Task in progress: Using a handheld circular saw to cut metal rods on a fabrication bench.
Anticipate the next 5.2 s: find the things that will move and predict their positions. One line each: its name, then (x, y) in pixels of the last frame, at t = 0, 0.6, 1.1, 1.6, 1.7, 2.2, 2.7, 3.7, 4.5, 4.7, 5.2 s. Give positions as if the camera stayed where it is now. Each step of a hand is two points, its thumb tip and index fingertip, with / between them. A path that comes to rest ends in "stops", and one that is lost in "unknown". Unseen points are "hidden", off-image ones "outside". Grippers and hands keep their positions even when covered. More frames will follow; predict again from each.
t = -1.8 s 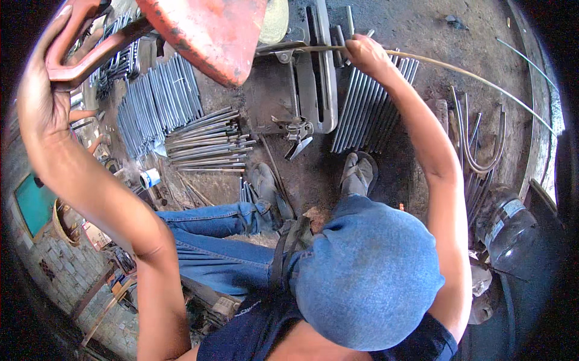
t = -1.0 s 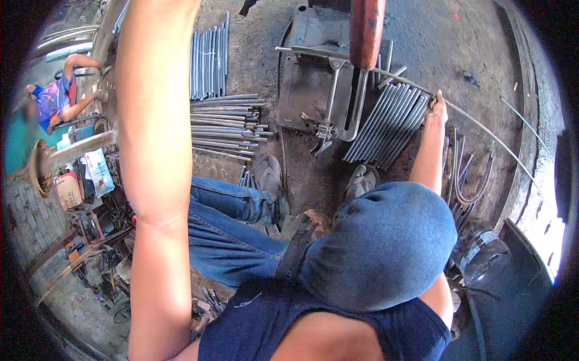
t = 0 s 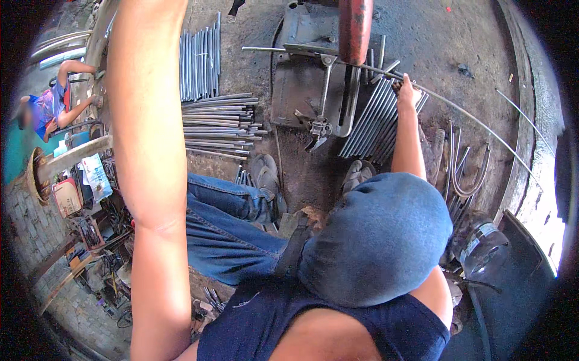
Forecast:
red chop saw head with handle: (355, 30) (355, 31) outside outside outside outside outside outside stops
short dark steel rod: hidden hidden (463, 180) (457, 179) (455, 176) (453, 163) (449, 139) (330, 51) (309, 50) stops
left hand: outside outside outside outside outside outside outside (175, 100)/(171, 79) (171, 112)/(167, 86) stops
right hand: (404, 73)/(403, 78) (409, 80)/(408, 81) (394, 138)/(391, 138) (443, 184)/(445, 182) (443, 184)/(447, 181) (448, 191)/(445, 198) (437, 236)/(436, 238) (368, 65)/(368, 56) (356, 63)/(357, 59) (360, 65)/(362, 59) (366, 67)/(364, 61)

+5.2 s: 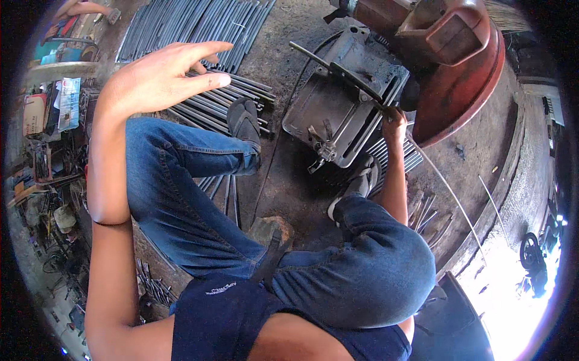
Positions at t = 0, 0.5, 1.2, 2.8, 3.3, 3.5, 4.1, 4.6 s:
brass-colored marking tool: (416, 211) (416, 211) (416, 211) (416, 211) (416, 208) (415, 204) (432, 156) (428, 142)
left hand: (218, 81)/(222, 46) (221, 82)/(224, 46) (224, 79)/(235, 49) (324, 163)/(338, 151) (346, 164)/(356, 151) (362, 163)/(369, 153) (384, 144)/(389, 137) (381, 148)/(398, 124)
right hand: (386, 114)/(386, 109) (382, 110)/(385, 107) (372, 140)/(375, 138) (338, 231)/(337, 231) (413, 216)/(416, 212) (414, 213)/(414, 211) (432, 156)/(430, 154) (428, 140)/(426, 142)

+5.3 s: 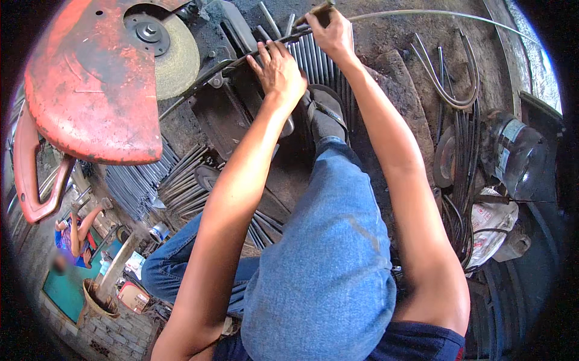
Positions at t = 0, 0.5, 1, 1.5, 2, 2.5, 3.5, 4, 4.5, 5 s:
short dark steel rod: (226, 66) (220, 69) (219, 70) (218, 70) (218, 70) (218, 70) (222, 69) (212, 75) (217, 67) (217, 67)
brass-colored marking tool: (317, 13) (328, 17) (319, 18) (316, 20) (318, 20) (320, 22) (325, 20) (334, 20) (364, 52) (391, 59)
left hand: (293, 67)/(275, 40) (273, 45)/(274, 43) (271, 45)/(274, 42) (273, 49)/(273, 41) (273, 47)/(274, 41) (272, 46)/(274, 42) (273, 43)/(275, 45) (282, 49)/(278, 37) (277, 104)/(275, 99) (226, 96)/(234, 95)
right hand: (311, 14)/(320, 15) (323, 16)/(330, 17) (309, 20)/(319, 22) (306, 23)/(316, 23) (310, 23)/(319, 23) (309, 24)/(317, 24) (313, 23)/(320, 25) (330, 18)/(331, 18) (359, 43)/(352, 47) (376, 44)/(372, 49)

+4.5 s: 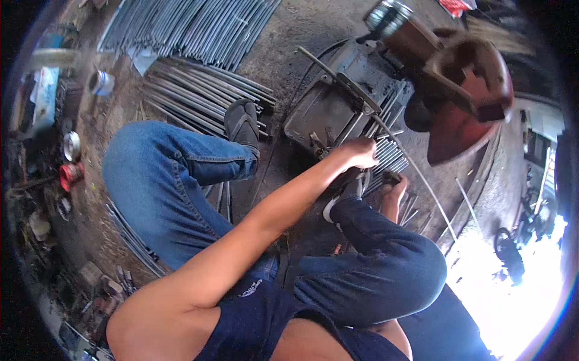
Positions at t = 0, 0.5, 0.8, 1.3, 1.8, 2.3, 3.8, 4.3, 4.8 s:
short dark steel rod: (348, 86) (348, 86) (348, 86) (348, 86) (357, 98) (351, 92) (387, 116) (423, 190) (450, 196)
brass-colored marking tool: (393, 177) (407, 197) (408, 193) (421, 185) (415, 170) (406, 163) (423, 153) (425, 222) (440, 207)
left hand: (375, 163)/(368, 156) (360, 121)/(356, 123) (373, 138)/(368, 140) (364, 161)/(361, 156) (389, 148)/(392, 143) (388, 138)/(392, 133) (375, 160)/(384, 156) (357, 187)/(367, 186) (357, 179)/(367, 179)
right hand: (401, 174)/(395, 171) (417, 190)/(411, 188) (414, 185)/(410, 183) (419, 180)/(419, 178) (415, 166)/(412, 164) (406, 159)/(403, 158) (424, 142)/(418, 144) (431, 220)/(426, 221) (435, 205)/(437, 208)

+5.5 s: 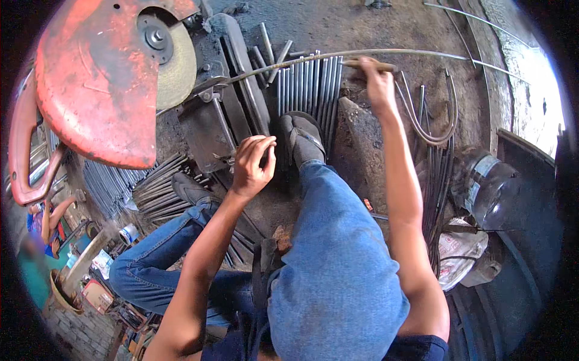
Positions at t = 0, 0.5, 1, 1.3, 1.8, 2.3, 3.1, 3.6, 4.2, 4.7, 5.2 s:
red chop saw head with handle: (100, 86) (100, 86) (100, 86) (100, 86) (100, 86) (100, 86) (100, 86) (120, 97) (148, 112) (169, 114) (184, 115)
long steel rod: (348, 52) (348, 52) (348, 52) (348, 52) (348, 52) (348, 52) (348, 52) (347, 52) (334, 54) (327, 56) (326, 56)
brass-colored marking tool: (373, 65) (301, 36) (298, 40) (297, 40) (299, 40) (296, 41) (337, 125) (332, 135) stops
left hand: (270, 148)/(272, 139) (281, 168)/(281, 159) (278, 168)/(279, 158) (281, 170)/(282, 159) (282, 170)/(283, 159) (282, 171)/(284, 159) (147, 200)/(148, 189) unknown
right hand: (363, 61)/(355, 60) (291, 49)/(297, 48) (291, 54)/(297, 50) (290, 53)/(296, 50) (290, 51)/(296, 49) (290, 54)/(296, 51) (331, 129)/(344, 132) (372, 41)/(368, 47) (345, 46)/(343, 53) (327, 49)/(324, 56) (323, 50)/(319, 54)

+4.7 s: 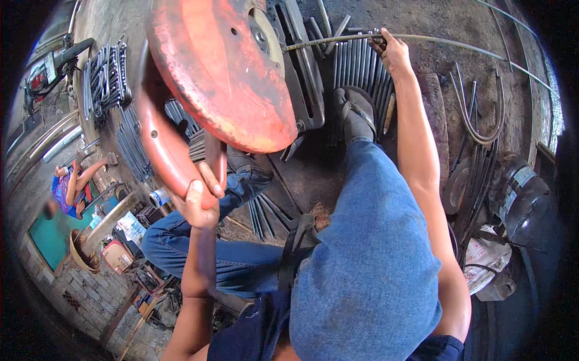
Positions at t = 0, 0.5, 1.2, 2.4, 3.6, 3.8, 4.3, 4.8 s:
red chop saw head with handle: (222, 72) (237, 76) (232, 76) (249, 77) stops
left hand: (193, 180)/(164, 143) (233, 180)/(209, 151) (216, 184)/(191, 148) (251, 175)/(244, 155) (256, 174)/(251, 157) (254, 175)/(237, 152) (252, 174)/(245, 156) (251, 174)/(247, 158)
right hand: (385, 30)/(381, 36) (380, 30)/(376, 33) (379, 29)/(375, 33) (375, 28)/(372, 32) (362, 29)/(360, 33) stops

